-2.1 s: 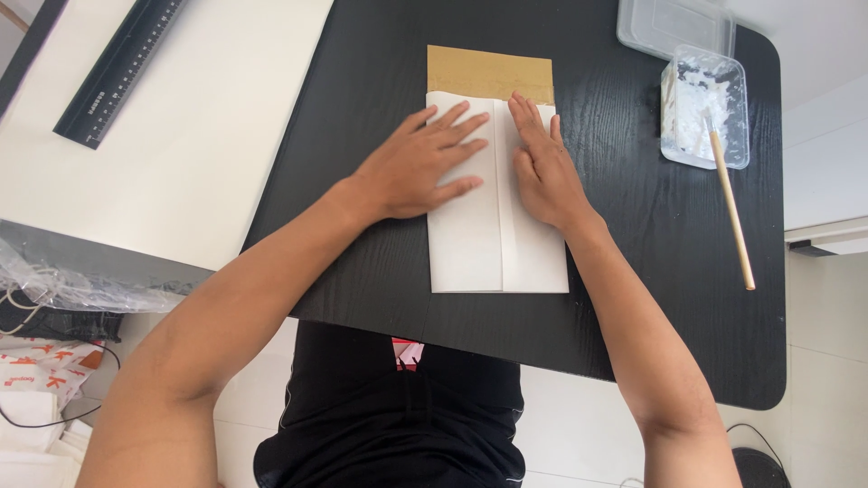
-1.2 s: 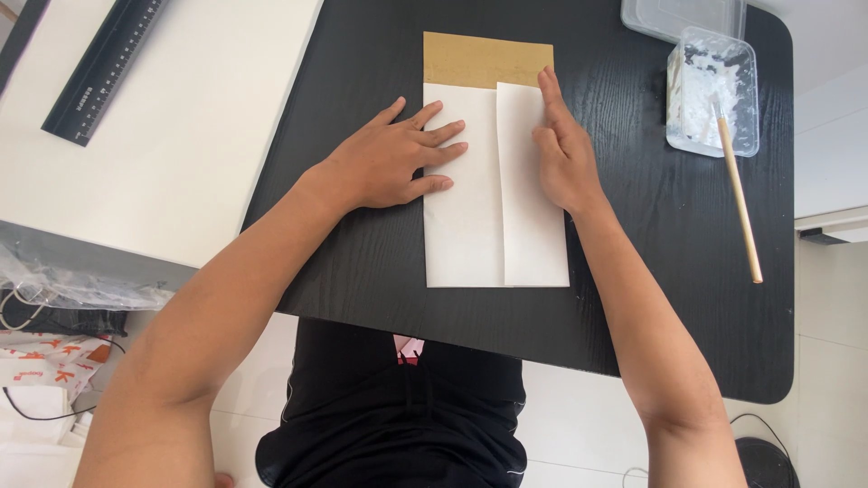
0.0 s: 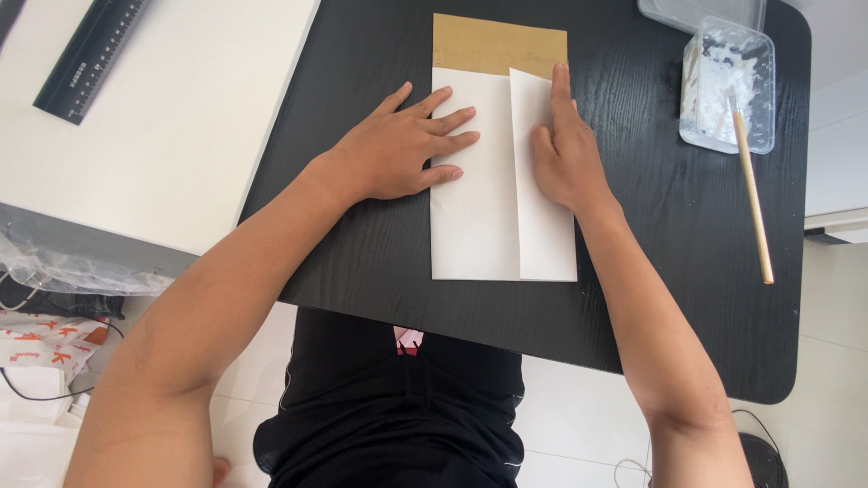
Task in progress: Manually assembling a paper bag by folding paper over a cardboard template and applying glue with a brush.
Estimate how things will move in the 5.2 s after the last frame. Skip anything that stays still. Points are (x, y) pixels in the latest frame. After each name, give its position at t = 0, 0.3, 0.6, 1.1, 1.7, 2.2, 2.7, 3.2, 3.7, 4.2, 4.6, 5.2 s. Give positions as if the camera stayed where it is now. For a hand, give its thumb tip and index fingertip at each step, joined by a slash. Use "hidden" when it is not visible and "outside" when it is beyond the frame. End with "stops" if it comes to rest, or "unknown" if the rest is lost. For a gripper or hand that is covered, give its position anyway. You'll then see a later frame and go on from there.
white folded paper sheet: (503, 176) (503, 177) (502, 176) (501, 179) (502, 179) (501, 180) (512, 179) (520, 189) (534, 178) (524, 178) (520, 179) (536, 173)
brown cardboard template: (499, 46) (500, 48) (500, 47) (502, 48) (502, 48) (499, 49) (498, 50) (460, 68) (452, 70) (453, 69) (451, 70) (442, 80)
left hand: (459, 172)/(476, 136) (459, 172)/(478, 135) (463, 174)/(484, 141) (468, 181)/(490, 148) (415, 221)/(449, 185) (407, 341)/(446, 319) (446, 206)/(476, 177) (493, 251)/(514, 202) (512, 215)/(529, 191) (514, 217)/(513, 169) (518, 220)/(530, 145) (517, 227)/(533, 168)
right hand: (547, 129)/(564, 65) (538, 133)/(547, 75) (517, 136)/(521, 87) (506, 137)/(500, 92) (501, 139)/(495, 93) (501, 139)/(495, 94) (549, 115)/(563, 69) (525, 168)/(552, 115) (549, 149)/(552, 138) (542, 169)/(540, 143) (538, 180)/(538, 141) (525, 235)/(507, 196)

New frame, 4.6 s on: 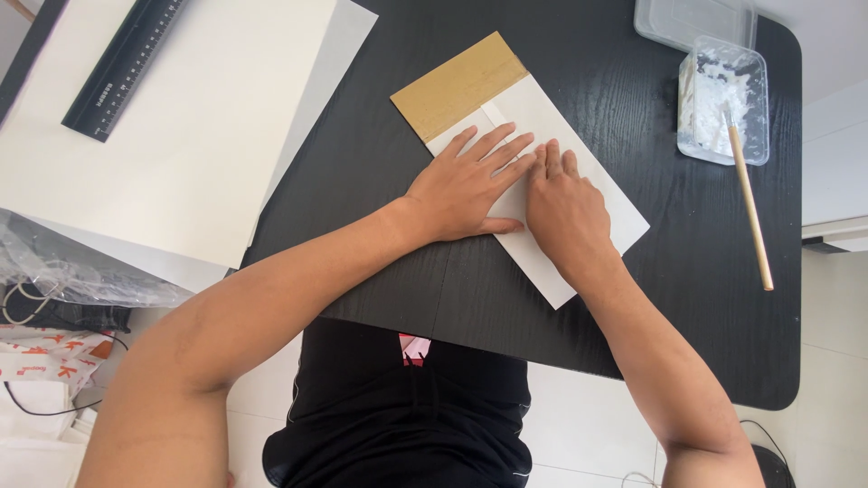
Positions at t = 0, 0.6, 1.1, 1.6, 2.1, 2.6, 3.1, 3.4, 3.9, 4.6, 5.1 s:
white folded paper sheet: (525, 190) (541, 184) (532, 198) (539, 235) (536, 200) (534, 203) (544, 212) (548, 217) (541, 214) (533, 218) (530, 223)
brown cardboard template: (458, 87) (451, 96) (417, 125) (418, 127) (416, 128) (412, 129) (420, 126) (416, 126) (413, 124) (397, 136) (389, 142)
wooden glue brush: (749, 197) (749, 197) (749, 197) (749, 197) (749, 197) (749, 197) (749, 197) (749, 197) (799, 174) (853, 74) (842, 68)
left hand: (524, 229)/(534, 157) (523, 235)/(537, 178) (529, 245)/(530, 191) (529, 243)/(520, 193) (527, 245)/(526, 193) (522, 248)/(521, 196) (513, 228)/(526, 190) (531, 193)/(530, 166) (549, 178)/(530, 154) (551, 172)/(517, 141) (540, 169)/(516, 140)
right hand: (543, 191)/(542, 153) (533, 243)/(514, 205) (560, 208)/(547, 181) (476, 146)/(519, 118) (564, 195)/(608, 183) (601, 239)/(628, 193) (679, 183)/(676, 187) (683, 220)/(689, 206) (803, 164)/(819, 150) outside/(864, 67) (852, 56)/(835, 67)

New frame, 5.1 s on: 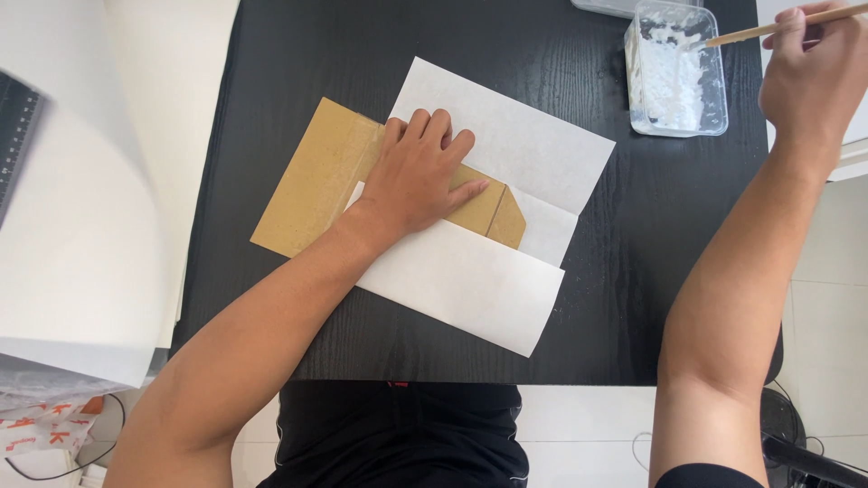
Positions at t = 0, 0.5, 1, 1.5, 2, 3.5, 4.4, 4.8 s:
wooden glue brush: (793, 23) outside (586, 44) (578, 65) (571, 70) (607, 71) (663, 136) (700, 166)
left hand: (485, 179)/(454, 152) (484, 182)/(469, 140) (487, 183)/(475, 134) (489, 182)/(470, 124) (489, 181)/(466, 123) (489, 181)/(455, 113) stops
right hand: (802, 8)/(786, 21) outside/(789, 3) (595, 27)/(576, 24) (559, 54)/(553, 58) (540, 55)/(537, 62) (564, 63)/(564, 69) (626, 122)/(622, 124) (661, 146)/(658, 150)

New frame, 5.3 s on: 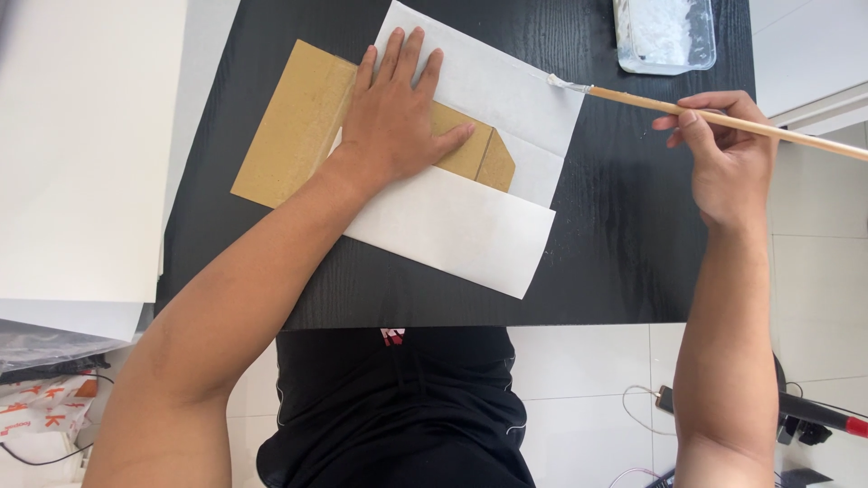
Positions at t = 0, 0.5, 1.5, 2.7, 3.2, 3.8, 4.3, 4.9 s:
wooden glue brush: (719, 119) (801, 108) (820, 12) (768, 8) (778, 6) (774, 7) (785, 3) (767, 7)
right hand: (684, 107)/(682, 110) (786, 100)/(789, 99) (774, 0)/(778, 4) outside outside (745, 0)/outside outside outside

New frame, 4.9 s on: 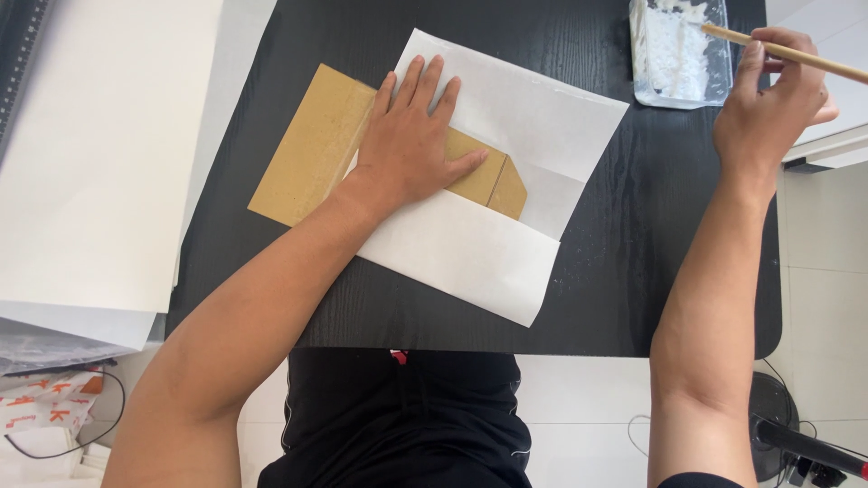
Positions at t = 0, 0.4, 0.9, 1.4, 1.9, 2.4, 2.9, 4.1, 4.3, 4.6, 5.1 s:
wooden glue brush: (789, 53) (822, 23) (846, 23) (828, 12) (809, 53) (814, 36) (661, 50) (572, 52) (572, 52) (584, 59) (602, 76)
right hand: (760, 43)/(747, 41) (863, 36)/(838, 22) outside/(860, 32) outside/(844, 55) (803, 53)/(794, 46) (847, 41)/(826, 38) (658, 33)/(662, 40) (526, 36)/(536, 43) (529, 38)/(538, 45) (541, 45)/(548, 52) (562, 61)/(568, 66)

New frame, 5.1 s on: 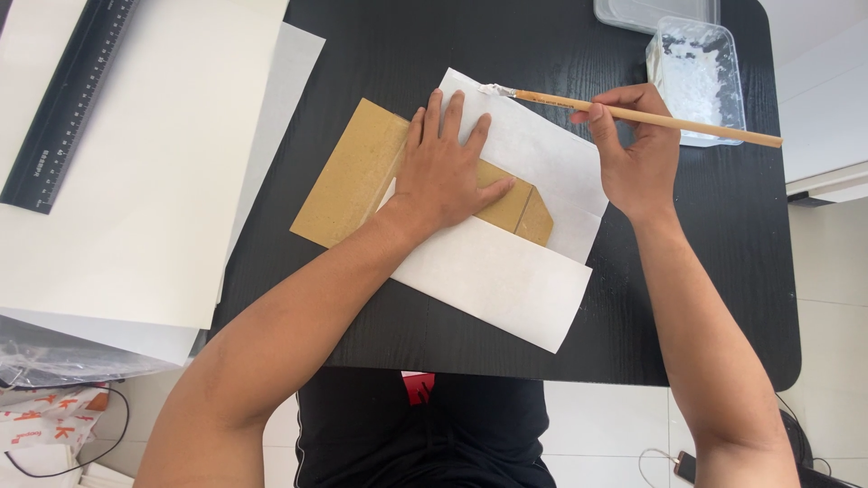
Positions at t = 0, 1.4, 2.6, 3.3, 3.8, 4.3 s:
wooden glue brush: (629, 115) (651, 144) (679, 167) (696, 177) (714, 187) (730, 200)
right hand: (592, 101)/(597, 105) (618, 133)/(620, 132) (649, 153)/(650, 153) (667, 164)/(666, 163) (682, 174)/(680, 173) (698, 187)/(698, 184)

